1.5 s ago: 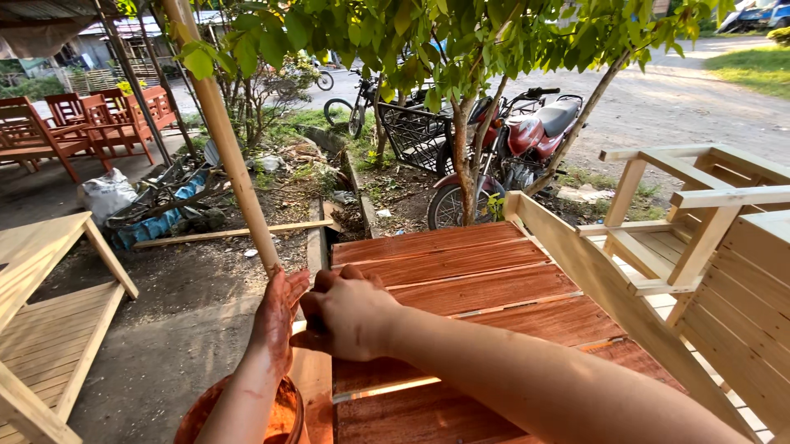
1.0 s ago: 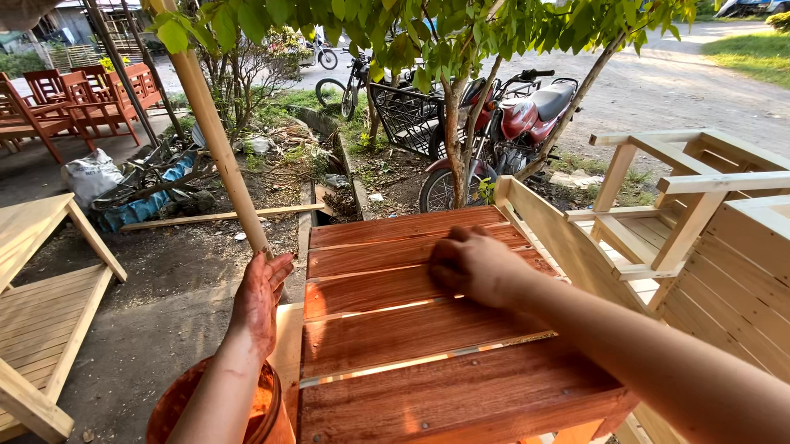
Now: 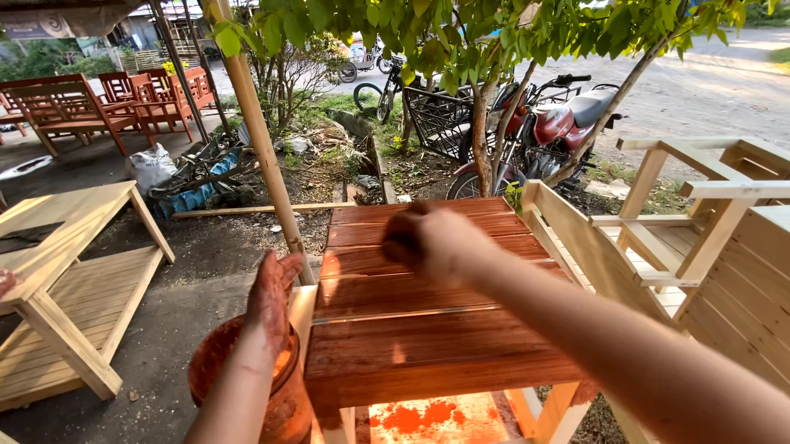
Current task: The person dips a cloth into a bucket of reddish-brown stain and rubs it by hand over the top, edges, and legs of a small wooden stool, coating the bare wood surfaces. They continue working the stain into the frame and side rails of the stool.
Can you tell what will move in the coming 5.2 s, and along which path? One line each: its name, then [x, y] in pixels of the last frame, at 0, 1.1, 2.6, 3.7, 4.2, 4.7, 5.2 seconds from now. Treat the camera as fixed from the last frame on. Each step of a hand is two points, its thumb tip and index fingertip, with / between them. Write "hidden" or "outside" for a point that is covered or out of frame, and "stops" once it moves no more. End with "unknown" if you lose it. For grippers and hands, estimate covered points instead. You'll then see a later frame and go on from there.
stain-soaked cloth: [400, 243] [564, 266] [585, 303] [625, 330] [644, 342] [564, 276] [612, 328]
left hand: [272, 253]/[300, 255] [272, 295]/[305, 292] [278, 340]/[304, 328] [288, 368]/[294, 347] [264, 343]/[270, 328] [259, 347]/[274, 331] [264, 355]/[275, 337]
right hand: [386, 251]/[387, 245] [551, 265]/[564, 260] [564, 295]/[579, 296] [636, 299]/[611, 286] [621, 315]/[594, 314] [549, 246]/[536, 245] [602, 299]/[574, 293]

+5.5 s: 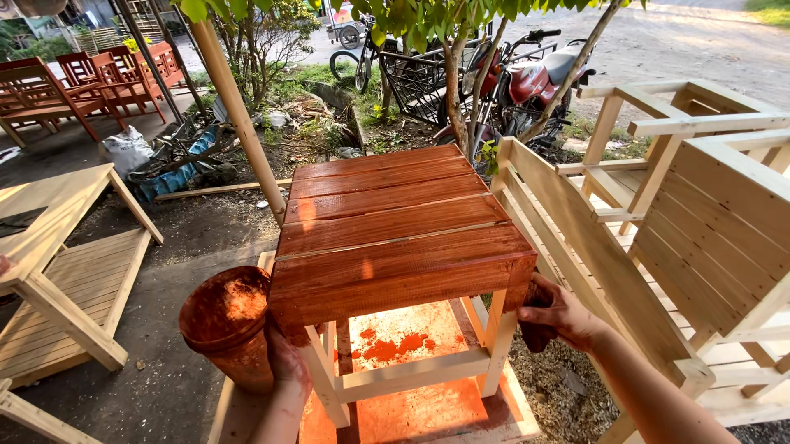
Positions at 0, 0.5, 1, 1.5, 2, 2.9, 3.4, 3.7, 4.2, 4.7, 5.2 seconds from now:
stain-soaked cloth: [537, 316] [538, 303] [536, 333] [530, 328] [522, 246] [491, 215] [488, 221] [485, 219] [489, 218] [455, 208] [470, 241]
left hand: [267, 315]/[280, 298] [273, 310]/[294, 293] [308, 326]/[319, 330] [296, 308]/[309, 325] [271, 206]/[291, 219] [325, 230]/[315, 240] [326, 234]/[319, 241] [321, 237]/[315, 241] [316, 230]/[304, 233] [322, 237]/[304, 229] [402, 238]/[393, 224]
right hand: [524, 309]/[509, 280] [537, 293]/[545, 271] [523, 313]/[531, 289] [517, 294]/[515, 280] [497, 205]/[493, 204] [472, 212]/[476, 195] [471, 211]/[472, 204] [469, 211]/[471, 202] [473, 198]/[473, 189] [448, 167]/[442, 142] [458, 265]/[462, 218]

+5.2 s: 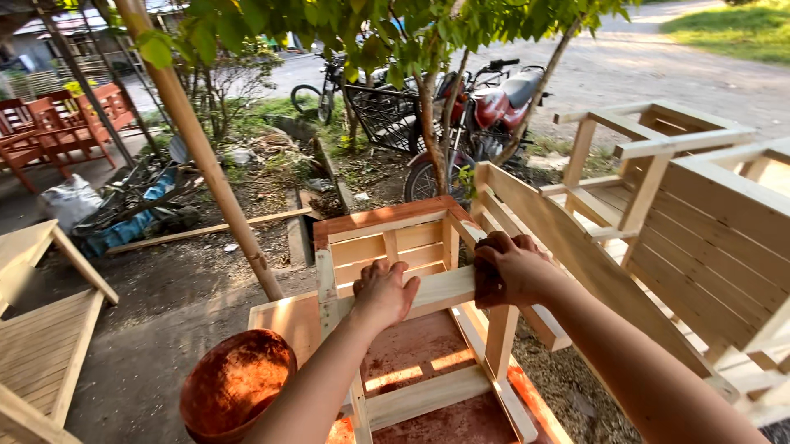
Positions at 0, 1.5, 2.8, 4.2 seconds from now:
stain-soaked cloth: [489, 277] [429, 210] [537, 305] [537, 288]
left hand: [416, 281]/[402, 266] [431, 256]/[398, 250] [442, 250]/[413, 246] [440, 255]/[411, 248]
right hand: [481, 304]/[477, 254] [425, 223]/[423, 203] [529, 311]/[517, 294] [529, 291]/[525, 255]

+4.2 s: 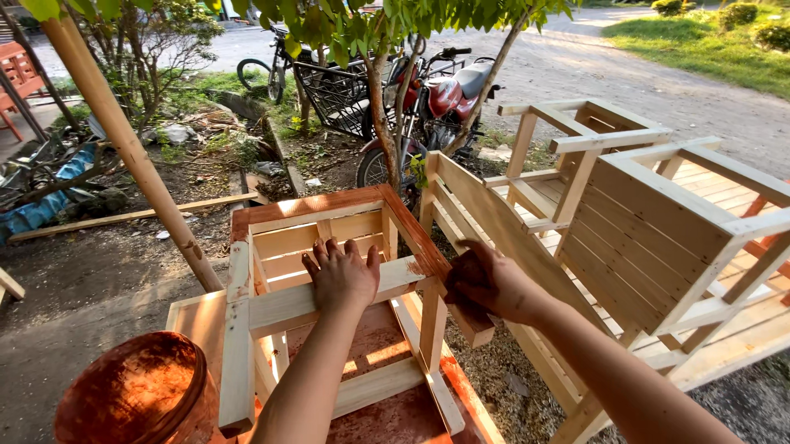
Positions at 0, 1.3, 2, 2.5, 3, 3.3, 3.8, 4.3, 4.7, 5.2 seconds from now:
stain-soaked cloth: [467, 281] [379, 195] [418, 229] [452, 272] [486, 318] [506, 339] [489, 238] [399, 174] [377, 185] [387, 196]
left hand: [373, 248]/[345, 240] [360, 246]/[324, 243] [368, 248]/[338, 238] [369, 247]/[339, 237] [366, 246]/[334, 238] [368, 246]/[337, 238] [366, 248]/[337, 236] [359, 245]/[324, 239] stops
right hand: [458, 285]/[457, 248] [373, 197]/[373, 190] [413, 238]/[410, 228] [444, 278]/[437, 267] [471, 324]/[465, 312] [485, 350]/[478, 336] [479, 228]/[477, 204] [390, 182]/[398, 150] [369, 191]/[369, 168] [380, 205]/[376, 185]

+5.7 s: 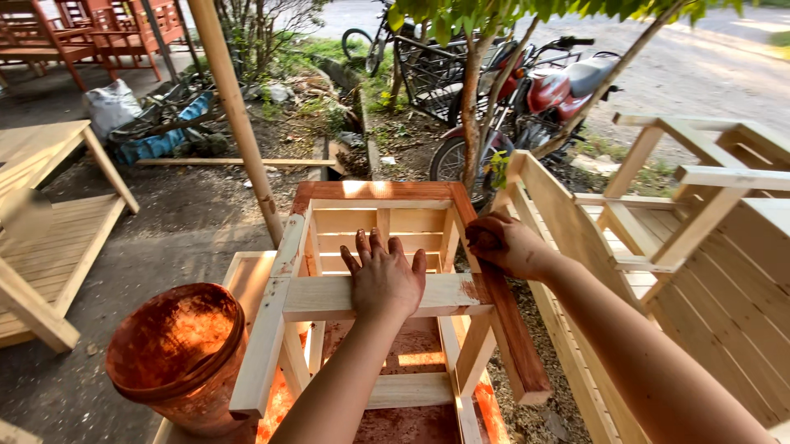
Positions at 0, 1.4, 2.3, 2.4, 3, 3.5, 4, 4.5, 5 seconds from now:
stain-soaked cloth: [484, 237] [619, 375] [465, 268] [458, 270] [309, 292] [487, 286] [359, 295] [310, 314] [372, 266]
left hand: [420, 251]/[387, 238] [424, 246]/[401, 230] [302, 261]/[280, 238] [298, 261]/[281, 241] [291, 272]/[282, 245] [294, 270]/[285, 246] [287, 272]/[281, 247] [265, 269]/[261, 245] [345, 281]/[319, 230]
right hand: [475, 252]/[471, 227] [591, 384]/[564, 326] [447, 269]/[452, 263] [438, 269]/[444, 265] [290, 283]/[297, 272] [464, 271]/[473, 245] [347, 287]/[353, 270] [289, 286]/[287, 263] [402, 213]/[397, 206]

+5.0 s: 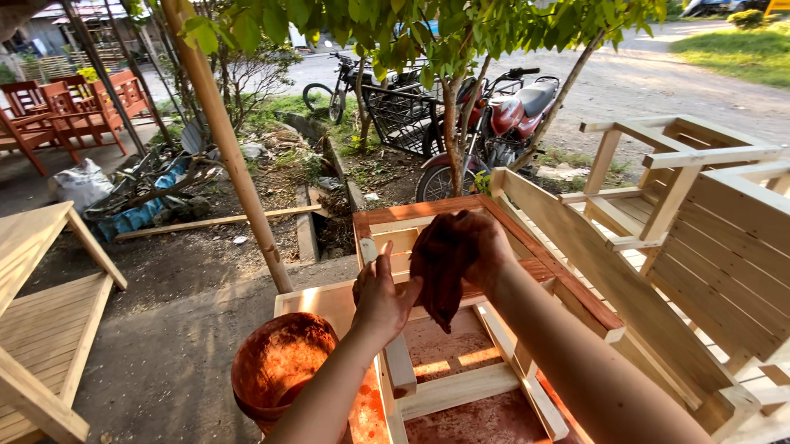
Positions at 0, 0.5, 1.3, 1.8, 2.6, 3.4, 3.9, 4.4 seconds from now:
stain-soaked cloth: [439, 265] [516, 217] [495, 246] [492, 242] [530, 261] [495, 239] [523, 260] [532, 265]
left hand: [419, 282]/[386, 245] [384, 260]/[357, 237] [376, 262]/[351, 242] [381, 259]/[351, 241] [386, 254]/[352, 240] [386, 261]/[352, 241] [380, 260]/[350, 236] [383, 261]/[355, 234]
right hand: [459, 216]/[452, 212] [521, 200]/[543, 156] [485, 232]/[508, 212] [486, 229]/[506, 220] [529, 273]/[542, 264] [489, 232]/[506, 226] [523, 267]/[540, 251] [530, 274]/[544, 267]

